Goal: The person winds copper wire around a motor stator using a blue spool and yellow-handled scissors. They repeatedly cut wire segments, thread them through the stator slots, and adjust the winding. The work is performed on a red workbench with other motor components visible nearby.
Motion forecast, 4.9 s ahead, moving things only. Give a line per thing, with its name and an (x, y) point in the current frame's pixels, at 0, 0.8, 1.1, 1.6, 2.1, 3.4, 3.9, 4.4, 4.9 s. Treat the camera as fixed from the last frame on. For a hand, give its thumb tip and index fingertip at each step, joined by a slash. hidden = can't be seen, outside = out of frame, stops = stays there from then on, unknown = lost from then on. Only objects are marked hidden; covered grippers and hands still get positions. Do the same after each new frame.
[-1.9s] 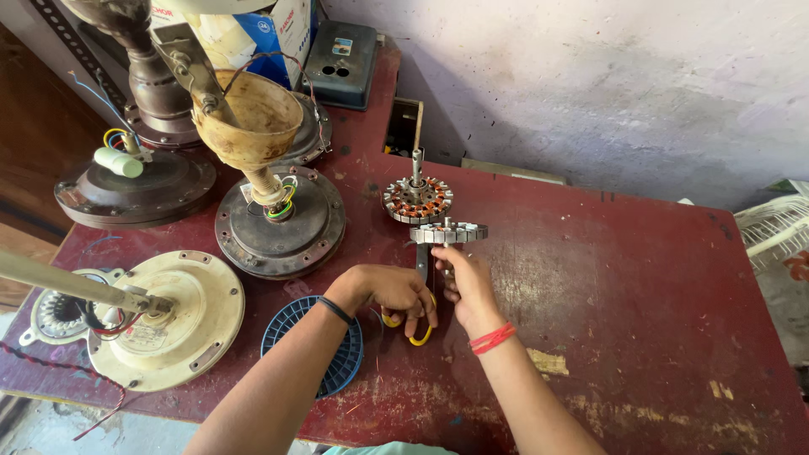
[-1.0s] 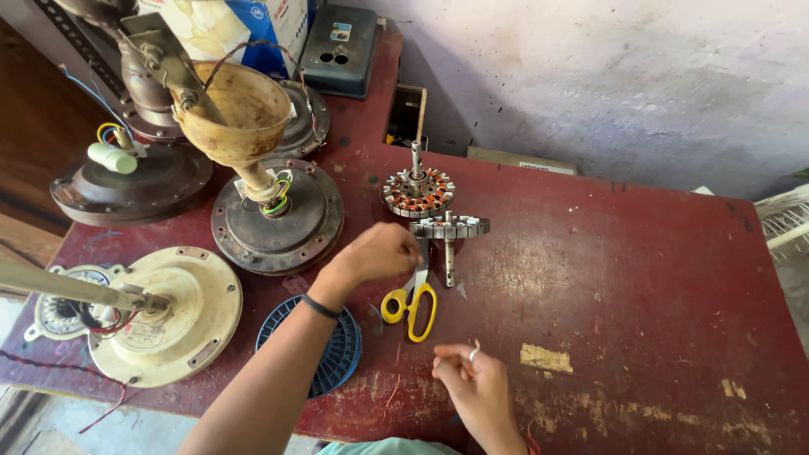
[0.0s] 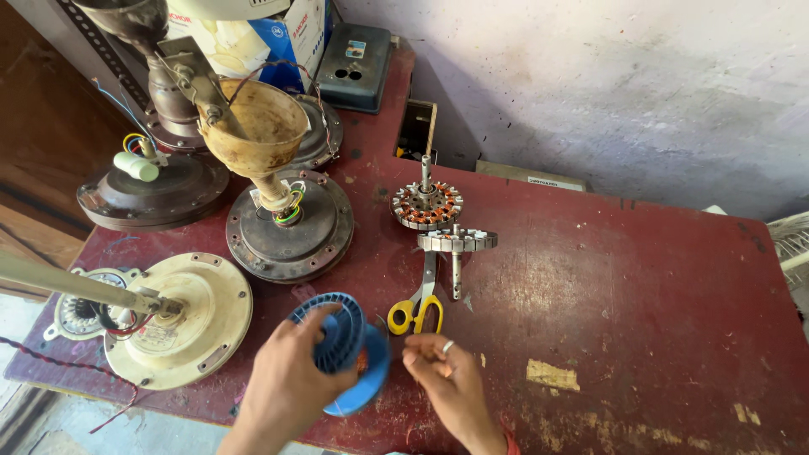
blue spool of copper wire: (340, 354) (423, 273) (401, 263) (432, 368) (416, 329) (352, 257) (362, 239) (373, 282) (374, 313)
left hand: (355, 373)/(332, 298) (384, 248)/(379, 228) (391, 249)/(362, 213) (399, 314)/(430, 278) (419, 307)/(414, 264) (388, 268)/(357, 216) (396, 240)/(382, 192) (417, 278)/(395, 247) (416, 317)/(398, 278)
right hand: (409, 360)/(407, 347) (400, 335)/(383, 322) (405, 399)/(393, 401) (489, 259)/(477, 267) (456, 285)/(443, 272) (438, 230)/(426, 217) (425, 241)/(427, 228) (446, 260)/(446, 249) (437, 288)/(441, 278)

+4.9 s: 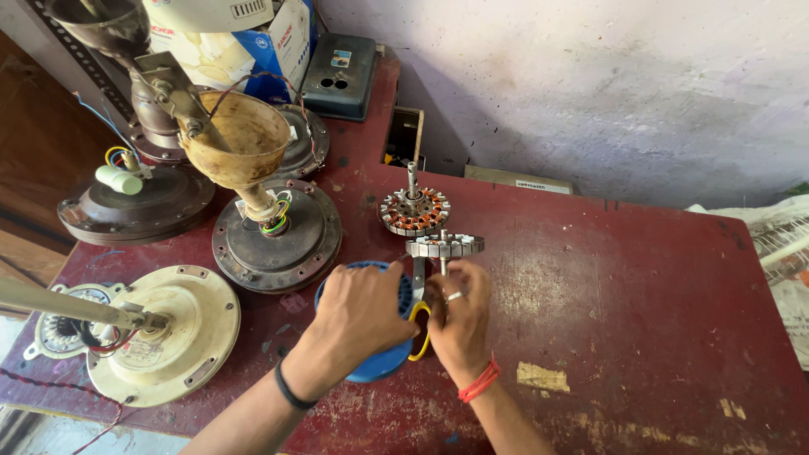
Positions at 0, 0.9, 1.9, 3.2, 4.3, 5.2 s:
blue spool of copper wire: (367, 320) (332, 363) stops
left hand: (409, 323)/(390, 285) (373, 387)/(323, 350) (419, 250)/(424, 259) (416, 237)/(421, 251) (430, 244)/(434, 254) (413, 318)/(417, 322)
right hand: (430, 293)/(434, 284) (390, 315)/(386, 311) (388, 328)/(383, 325) (435, 354)/(440, 331) (455, 259)/(453, 258) (450, 276)/(443, 269)

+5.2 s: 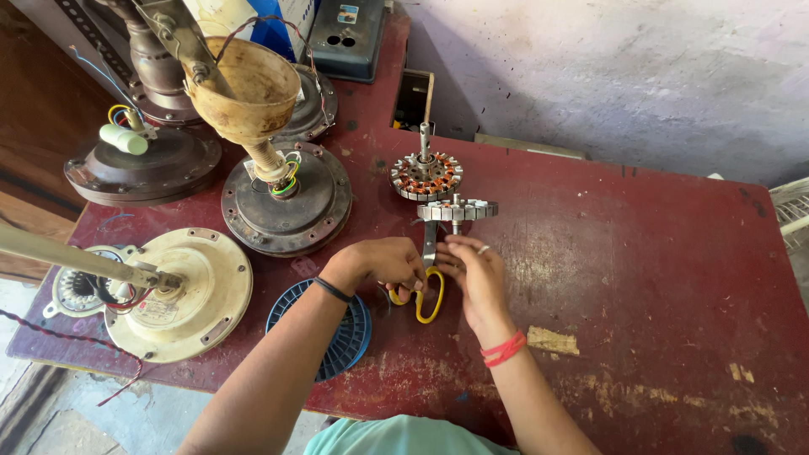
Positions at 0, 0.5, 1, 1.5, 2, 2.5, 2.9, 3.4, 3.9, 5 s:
left hand: (417, 287)/(421, 291) (413, 285)/(413, 289) (433, 235)/(436, 242) (417, 204)/(432, 208) (422, 280)/(438, 290) (414, 282)/(420, 287) (429, 240)/(437, 244) (414, 203)/(424, 211) (441, 245)/(454, 248) (429, 230)/(435, 239)
right hand: (455, 244)/(448, 239) (444, 238)/(437, 239) (413, 333)/(405, 342) (407, 332)/(399, 343) (423, 324)/(414, 328) (442, 232)/(437, 230) (423, 340)/(416, 339) (427, 329)/(418, 323) (470, 256)/(463, 257) (428, 332)/(420, 333)

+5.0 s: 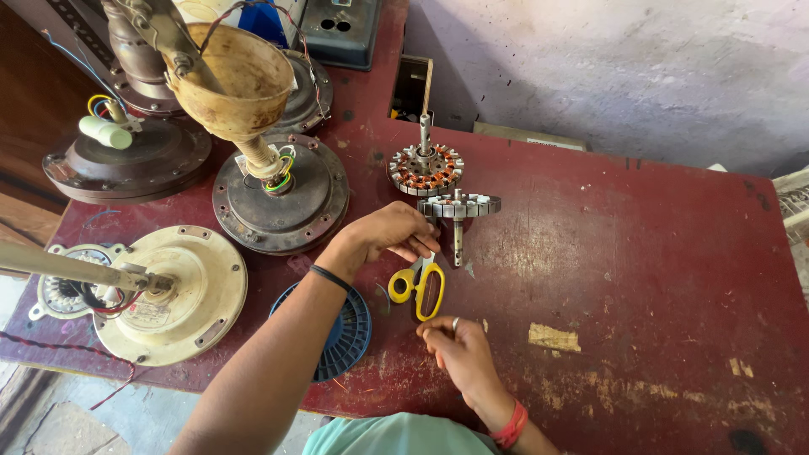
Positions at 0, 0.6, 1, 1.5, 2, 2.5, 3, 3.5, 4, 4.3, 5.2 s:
blue spool of copper wire: (334, 331) (334, 331) (334, 331) (334, 331) (334, 331) (334, 331) (334, 331) (334, 331) (334, 331) (334, 331) (375, 280)
left hand: (427, 227)/(434, 237) (409, 292)/(421, 290) (422, 231)/(427, 240) (420, 215)/(429, 220) (427, 216)/(441, 215) (437, 231)/(455, 230) (429, 288)/(437, 292) (418, 295)/(422, 299) (413, 254)/(421, 254) (411, 271)/(413, 250) (340, 256)/(334, 228)
right hand: (427, 332)/(419, 333) (445, 239)/(440, 233) (421, 325)/(416, 321) (415, 338)/(413, 335) (414, 339)/(412, 336) (419, 337)/(416, 335) (457, 300)/(453, 300) (442, 227)/(436, 226) (446, 362)/(439, 357) (448, 336)/(445, 325) (368, 360)/(390, 314)

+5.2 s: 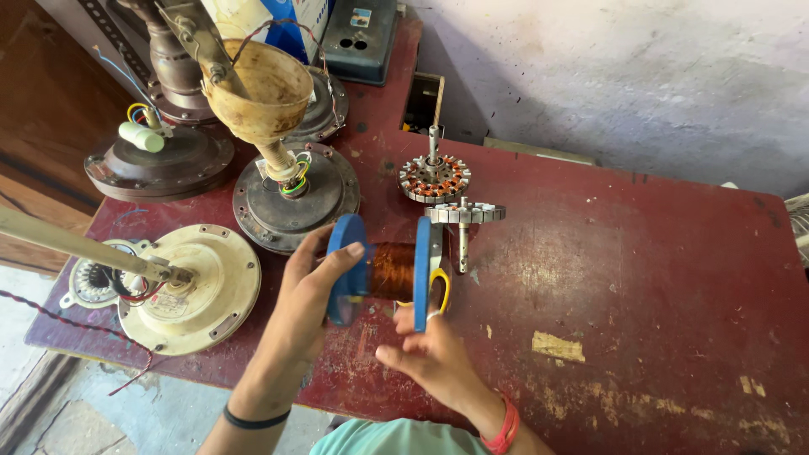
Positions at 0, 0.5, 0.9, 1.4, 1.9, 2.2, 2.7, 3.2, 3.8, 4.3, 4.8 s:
blue spool of copper wire: (386, 272) (431, 295) (440, 335) (400, 380) (391, 269) (391, 233) (355, 247) (327, 201) (300, 227) (318, 318) (325, 333)
left hand: (353, 247)/(348, 225) (392, 242)/(411, 235) (406, 287)/(434, 253) (402, 348)/(428, 306) (391, 246)/(361, 213) (364, 212)/(358, 184) (302, 208)/(316, 204) (326, 221)/(262, 192) (278, 253)/(231, 198) (329, 330)/(338, 252) (352, 369)/(342, 293)
right hand: (377, 351)/(399, 311) (441, 294)/(412, 271) (460, 322)/(389, 329) (579, 220)/(581, 233) (388, 368)/(382, 371) (378, 309)/(388, 330) (368, 312)/(367, 299) (394, 259)/(390, 251) (439, 198)/(437, 190) (459, 193)/(460, 186) (445, 209)/(446, 202)

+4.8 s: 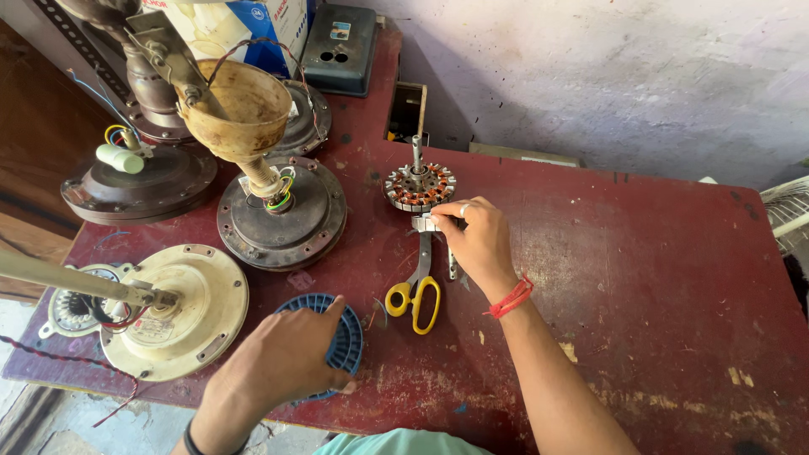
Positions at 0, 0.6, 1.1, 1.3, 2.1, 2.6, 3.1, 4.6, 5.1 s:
blue spool of copper wire: (319, 346) (329, 359) stops
left hand: (347, 383)/(335, 306) (427, 202)/(420, 215) (438, 251)/(442, 256) (435, 258)/(438, 262) (422, 273)/(436, 274) (415, 237)/(426, 247) (412, 236)/(422, 247) (419, 305)/(428, 314) (431, 246)/(441, 250)
right hand: (435, 216)/(436, 209) (456, 251)/(457, 251) (434, 315)/(432, 308) (446, 306)/(434, 300) (441, 325)/(434, 331) (432, 368)/(423, 379) (430, 365)/(422, 376) (444, 243)/(437, 241) (425, 348)/(421, 343)

